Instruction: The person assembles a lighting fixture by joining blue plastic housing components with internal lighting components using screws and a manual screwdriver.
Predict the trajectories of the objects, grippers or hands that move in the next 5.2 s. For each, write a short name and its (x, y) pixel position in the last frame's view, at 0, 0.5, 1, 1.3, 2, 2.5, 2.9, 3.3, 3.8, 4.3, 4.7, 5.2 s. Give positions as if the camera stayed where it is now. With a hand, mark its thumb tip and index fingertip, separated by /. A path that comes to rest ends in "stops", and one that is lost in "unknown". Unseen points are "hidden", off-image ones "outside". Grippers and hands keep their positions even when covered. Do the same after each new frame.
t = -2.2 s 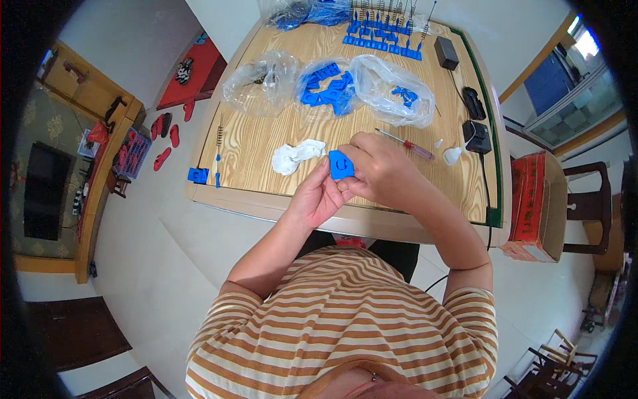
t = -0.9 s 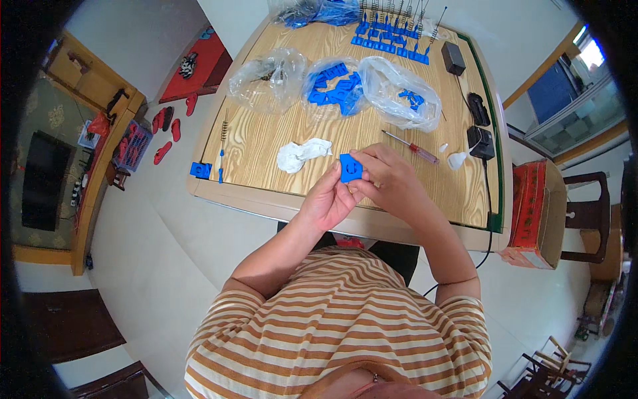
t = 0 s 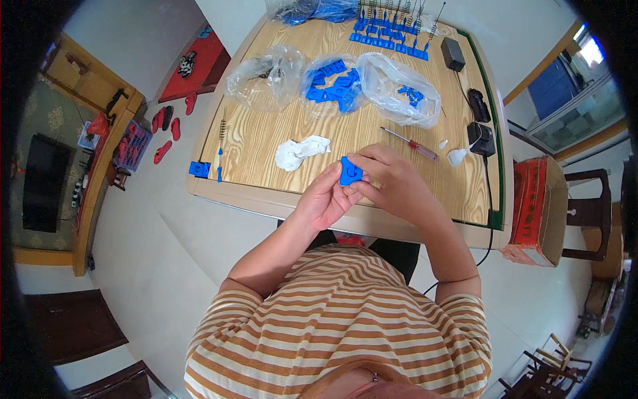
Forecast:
right hand: (360, 187)/(354, 160) (359, 188)/(354, 160) (357, 180)/(357, 146) (362, 179)/(362, 144) (366, 178)/(363, 147) (367, 180)/(360, 152) (366, 182)/(357, 156) (366, 182)/(357, 157) (371, 169)/(365, 153) (367, 163)/(362, 155) (366, 164)/(362, 156) (373, 178)/(369, 162)

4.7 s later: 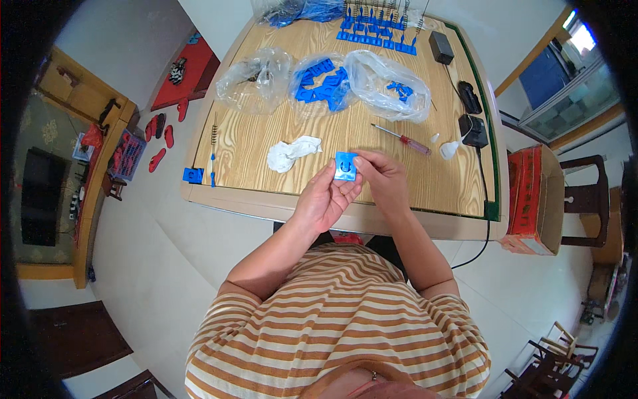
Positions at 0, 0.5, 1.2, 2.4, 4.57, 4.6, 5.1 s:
left hand: (330, 161)/(346, 162) (329, 162)/(347, 161) (330, 165)/(346, 163) (326, 163)/(344, 157) (336, 167)/(346, 156) (337, 167)/(346, 156) (337, 168)/(341, 150)
right hand: (358, 162)/(353, 154) (365, 175)/(361, 159) (359, 193)/(349, 179) (351, 191)/(345, 174) (355, 157)/(347, 151) (356, 157)/(347, 151) (356, 167)/(352, 156)

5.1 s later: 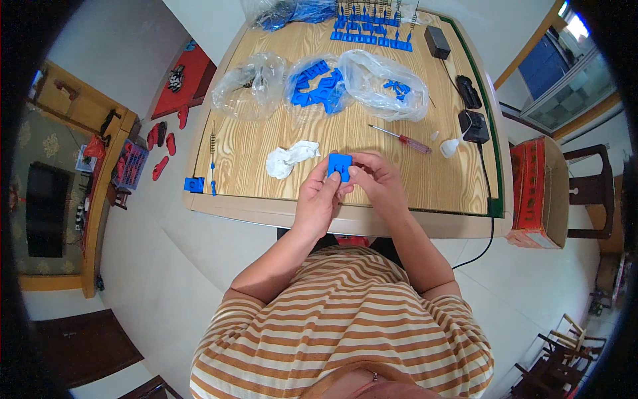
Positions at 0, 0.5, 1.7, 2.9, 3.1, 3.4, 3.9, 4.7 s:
blue square plastic housing plate: (340, 168) (343, 168) (343, 176) (344, 184) stops
left hand: (334, 172)/(338, 153) (330, 176)/(340, 155) (330, 171)/(346, 168) (334, 180)/(345, 173) (334, 182)/(345, 175) stops
right hand: (353, 170)/(350, 159) (356, 166)/(352, 161) (359, 169)/(348, 165) (352, 187)/(347, 176) (352, 188)/(347, 177) (353, 187)/(347, 177) (357, 177)/(349, 175) (354, 177)/(350, 178)

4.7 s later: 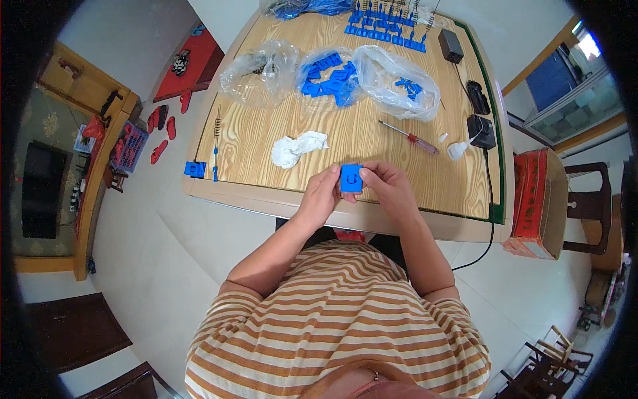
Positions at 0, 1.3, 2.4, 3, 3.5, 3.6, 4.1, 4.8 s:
left hand: (333, 163)/(357, 172) (344, 172)/(358, 174) (330, 158)/(358, 164) (328, 157)/(350, 167) (327, 158)/(348, 166) (328, 158)/(349, 166) (338, 164)/(357, 163) (334, 167)/(357, 168)

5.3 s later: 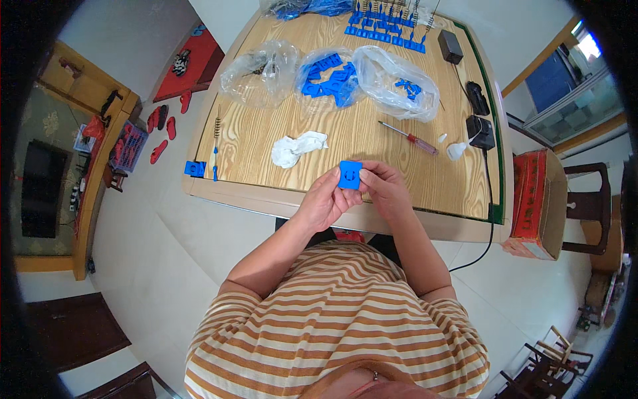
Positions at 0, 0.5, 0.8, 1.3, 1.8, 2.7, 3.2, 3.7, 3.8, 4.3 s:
right hand: (363, 171)/(354, 163) (363, 174)/(356, 166) (362, 176)/(355, 168) (366, 171)/(357, 162) (367, 170)/(358, 165) (367, 166)/(358, 163) (360, 178)/(356, 166) (358, 181)/(356, 169) (358, 179)/(356, 169) (392, 167)/(388, 181)

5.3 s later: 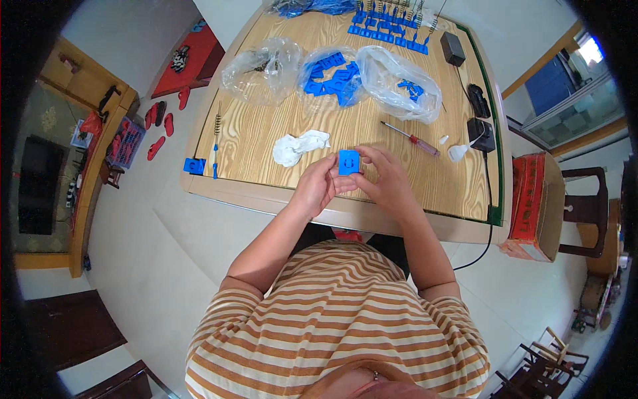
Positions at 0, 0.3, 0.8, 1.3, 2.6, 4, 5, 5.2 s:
spring rod assembly with blue base: (359, 7) (359, 7) (359, 7) (359, 7) (359, 7) (359, 7) (352, 10) outside
left hand: (330, 155)/(352, 158) (335, 156)/(352, 162) (337, 160)/(352, 163) (333, 157)/(354, 161) (354, 174)/(356, 152) (340, 166)/(346, 158) (354, 16)/(351, 15) outside
right hand: (359, 176)/(360, 149) (355, 180)/(359, 152) (355, 183)/(357, 154) (359, 184)/(361, 157) (363, 170)/(365, 162) (380, 160)/(381, 158) (387, 196)/(387, 184) (388, 196)/(388, 184)

